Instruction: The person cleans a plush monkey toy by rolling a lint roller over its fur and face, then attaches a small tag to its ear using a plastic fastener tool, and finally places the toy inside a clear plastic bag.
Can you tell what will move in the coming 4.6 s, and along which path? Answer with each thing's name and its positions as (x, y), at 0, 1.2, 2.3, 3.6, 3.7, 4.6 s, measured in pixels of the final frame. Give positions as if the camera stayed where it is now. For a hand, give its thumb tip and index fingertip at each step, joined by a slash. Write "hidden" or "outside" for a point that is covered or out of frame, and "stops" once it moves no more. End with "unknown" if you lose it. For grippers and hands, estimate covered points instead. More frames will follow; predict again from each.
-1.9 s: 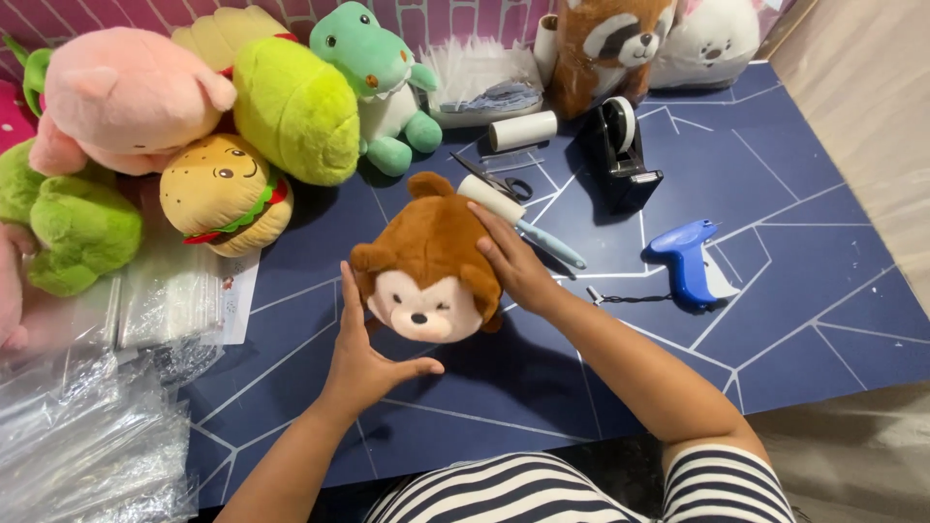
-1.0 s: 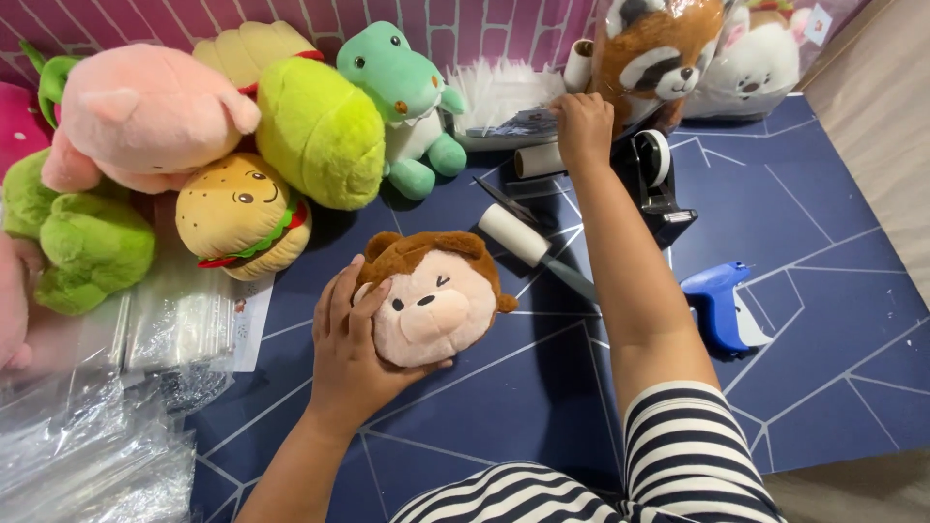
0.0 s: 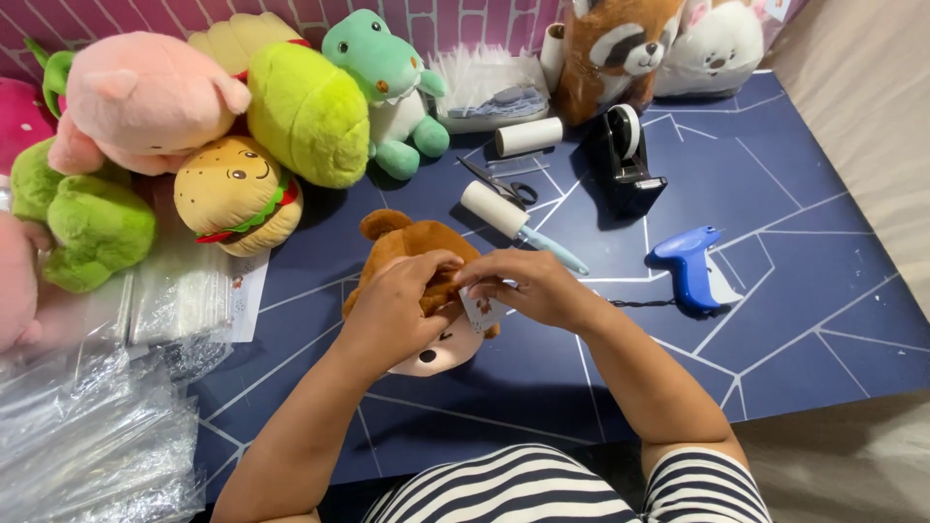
brown plush monkey: (421, 288) (410, 284) (409, 291) (406, 288) (409, 289) (402, 277)
small white paper tag: (482, 305) (470, 321) (471, 314) (467, 321) stops
blue tagging gun: (693, 267) (693, 267) (560, 329) (508, 352) (505, 349) (520, 359)
left hand: (459, 312)/(458, 269) (447, 323)/(454, 291) (441, 318)/(436, 263) (443, 311)/(436, 245) (444, 312)/(438, 248) (425, 290)/(417, 243)
right hand: (472, 293)/(459, 281) (648, 221)/(667, 212) (527, 341)/(517, 333) (499, 362)/(500, 326) stops

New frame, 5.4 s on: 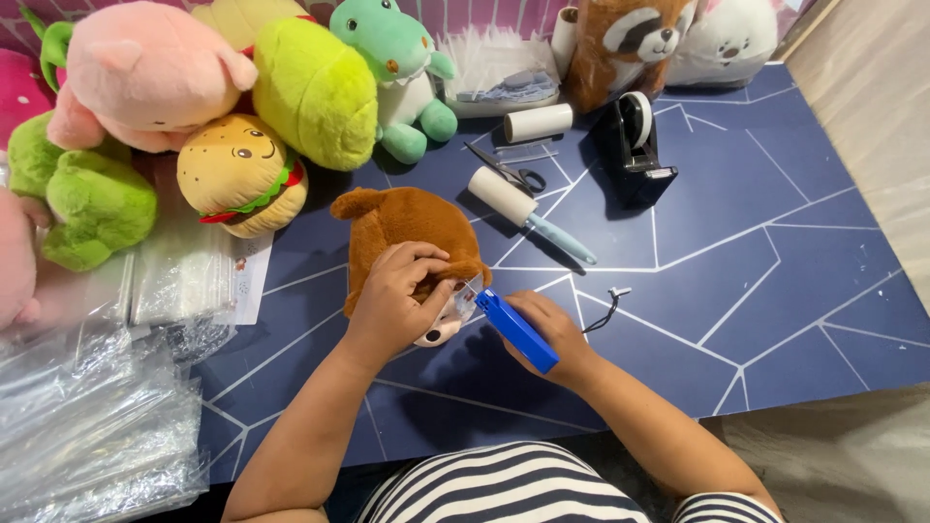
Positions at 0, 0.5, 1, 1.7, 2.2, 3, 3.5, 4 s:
brown plush monkey: (414, 260) (413, 262) (413, 261) (411, 262) (413, 261) (415, 257) (417, 256) (410, 239)
blue tagging gun: (516, 330) (493, 315) (491, 315) (503, 325) (531, 340) (666, 241) (671, 252) (671, 252)
left hand: (454, 282)/(452, 271) (444, 281)/(447, 276) (449, 292)/(446, 281) (447, 276)/(438, 272) (455, 284)/(446, 280) (429, 315)/(409, 264) (323, 298)/(315, 271) (148, 402)/(141, 396)
right hand: (497, 330)/(497, 307) (475, 316)/(477, 296) (474, 314)/(483, 304) (484, 320)/(484, 308) (515, 344)/(513, 329) (664, 264)/(693, 237) (576, 231)/(583, 212) (435, 308)/(426, 274)

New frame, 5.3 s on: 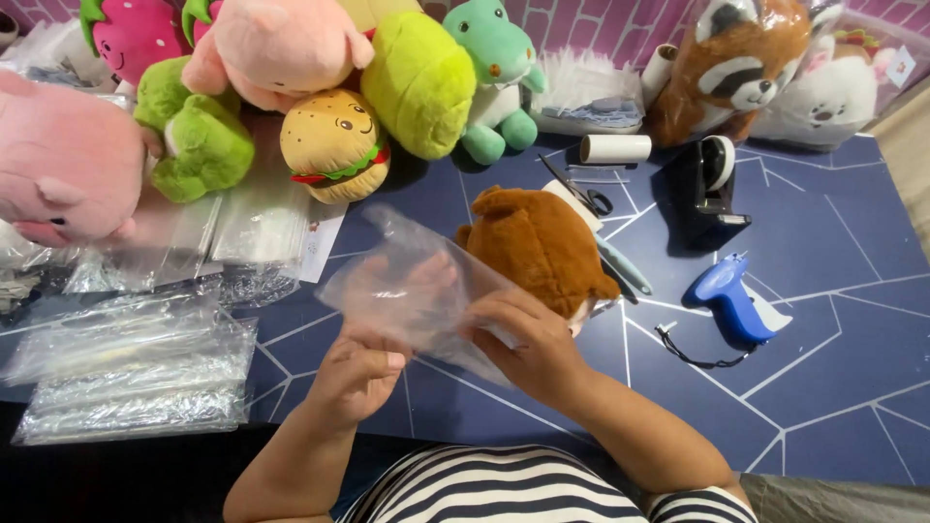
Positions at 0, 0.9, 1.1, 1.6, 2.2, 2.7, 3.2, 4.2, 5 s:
brown plush monkey: (539, 254) (539, 254) (539, 254) (542, 267) (561, 341) (523, 378) (526, 374) (503, 364) (489, 360)
clear plastic bag: (421, 295) (397, 276) (378, 278) (400, 269) (424, 290) (439, 251) (451, 263) (467, 238) (461, 242)
left hand: (406, 358)/(398, 294) (422, 355)/(372, 270) (439, 315)/(414, 272) (425, 280)/(426, 245) (505, 284)/(504, 280) (493, 324)/(513, 282) (470, 344)/(507, 290) (465, 344)/(472, 332) (437, 343)/(437, 343)
right hand: (464, 332)/(460, 312) (451, 308)/(493, 269) (413, 378)/(427, 311) (539, 283)/(596, 191) (599, 371)/(602, 266) (544, 346)/(511, 298) (537, 348)/(518, 263) (525, 314)/(540, 305) (538, 363)/(544, 322)

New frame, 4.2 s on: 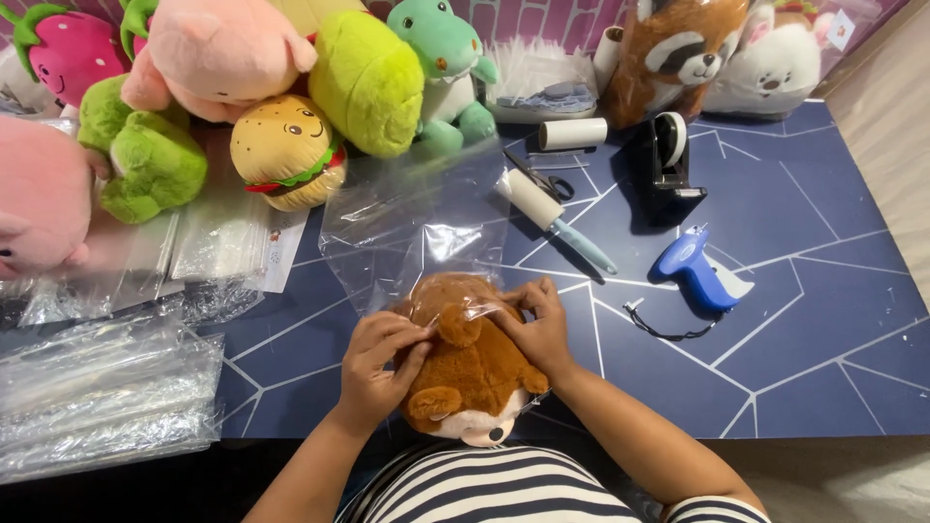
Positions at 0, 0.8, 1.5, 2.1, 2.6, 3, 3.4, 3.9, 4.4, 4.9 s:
brown plush monkey: (465, 359) (454, 358) (450, 345) (456, 339) (450, 322) (456, 318) (451, 296) (433, 265) (421, 240) (428, 248)
small white paper tag: hidden hidden hidden hidden (508, 395) hidden hidden hidden hidden (498, 302)
clear plastic bag: (421, 237) (417, 242) (470, 233) (451, 248) (426, 262) (433, 269) (443, 269) (427, 247) (419, 257) (435, 266)
left hand: (425, 343)/(430, 330) (401, 344)/(401, 345) (401, 312)/(408, 296) (374, 311)/(394, 326) (407, 318)/(396, 349) (406, 333)/(411, 309) (399, 326)/(409, 313) (433, 344)/(437, 337) (450, 372)/(405, 303) (387, 362)/(403, 358)
right hand: (488, 308)/(503, 298) (504, 355)/(506, 313) (500, 360)/(505, 320) (533, 350)/(524, 328) (486, 351)/(506, 339) (515, 308)/(526, 327) (487, 339)/(519, 325) (450, 336)/(465, 281) (453, 326)/(480, 256) (545, 321)/(534, 325)

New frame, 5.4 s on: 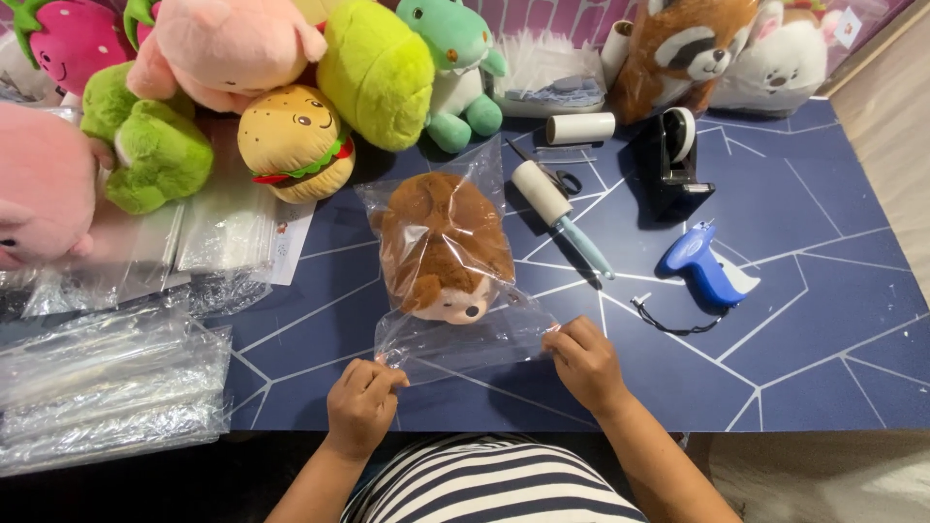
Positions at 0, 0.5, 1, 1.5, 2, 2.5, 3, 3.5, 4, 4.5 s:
brown plush monkey: (445, 247) (441, 253) (446, 251) (440, 252) (444, 259) (450, 263) (450, 266) (451, 271) (458, 269) (457, 265)
left hand: (381, 367)/(401, 382) (377, 370)/(383, 392) (377, 387)/(383, 374) (389, 414)/(399, 395) (376, 393)/(384, 381) (384, 380)/(382, 388) (388, 391)/(401, 372) (389, 367)/(366, 394) (388, 375)/(422, 375) (414, 363)/(409, 375)
right hand: (553, 331)/(548, 345) (548, 365)/(540, 369) (548, 350)/(557, 353) (545, 374)/(538, 359) (546, 381)/(546, 381) (545, 368)/(529, 362) (538, 361)/(540, 358) (532, 343)/(544, 357) (539, 343)/(520, 350) (524, 352)/(525, 333)

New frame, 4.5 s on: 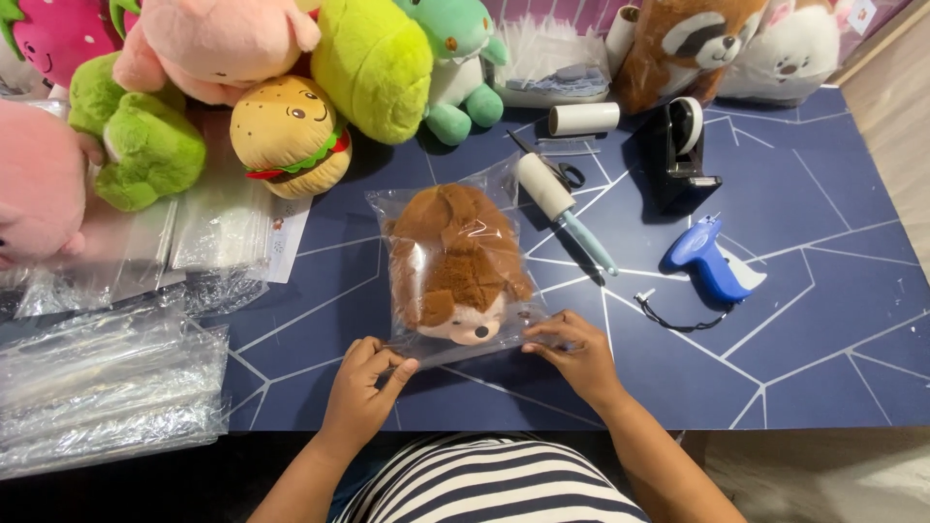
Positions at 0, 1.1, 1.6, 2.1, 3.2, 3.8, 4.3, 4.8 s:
brown plush monkey: (456, 263) (471, 248) (478, 243) (479, 242) (475, 241) (469, 238) (476, 244) (480, 246)
clear plastic bag: (458, 267) (475, 251) (482, 246) (484, 245) (476, 247) (471, 244) (475, 250) (479, 256)
piece of clear tape: hidden hidden (713, 166) (703, 184) (499, 327) (490, 323) hidden hidden
left hand: (413, 364)/(409, 375) (475, 330)/(478, 335) (482, 326)/(481, 332) (482, 324)/(481, 330) (491, 324)/(485, 322) (480, 326)/(474, 326) (430, 345)/(386, 314) (440, 270)/(411, 228)
right hand: (525, 351)/(527, 332) (728, 173)/(707, 170) (720, 149)/(735, 142) (709, 190)/(707, 209) (499, 334)/(501, 329) (489, 311)/(511, 265) (593, 258)/(585, 235) (524, 307)/(538, 244)

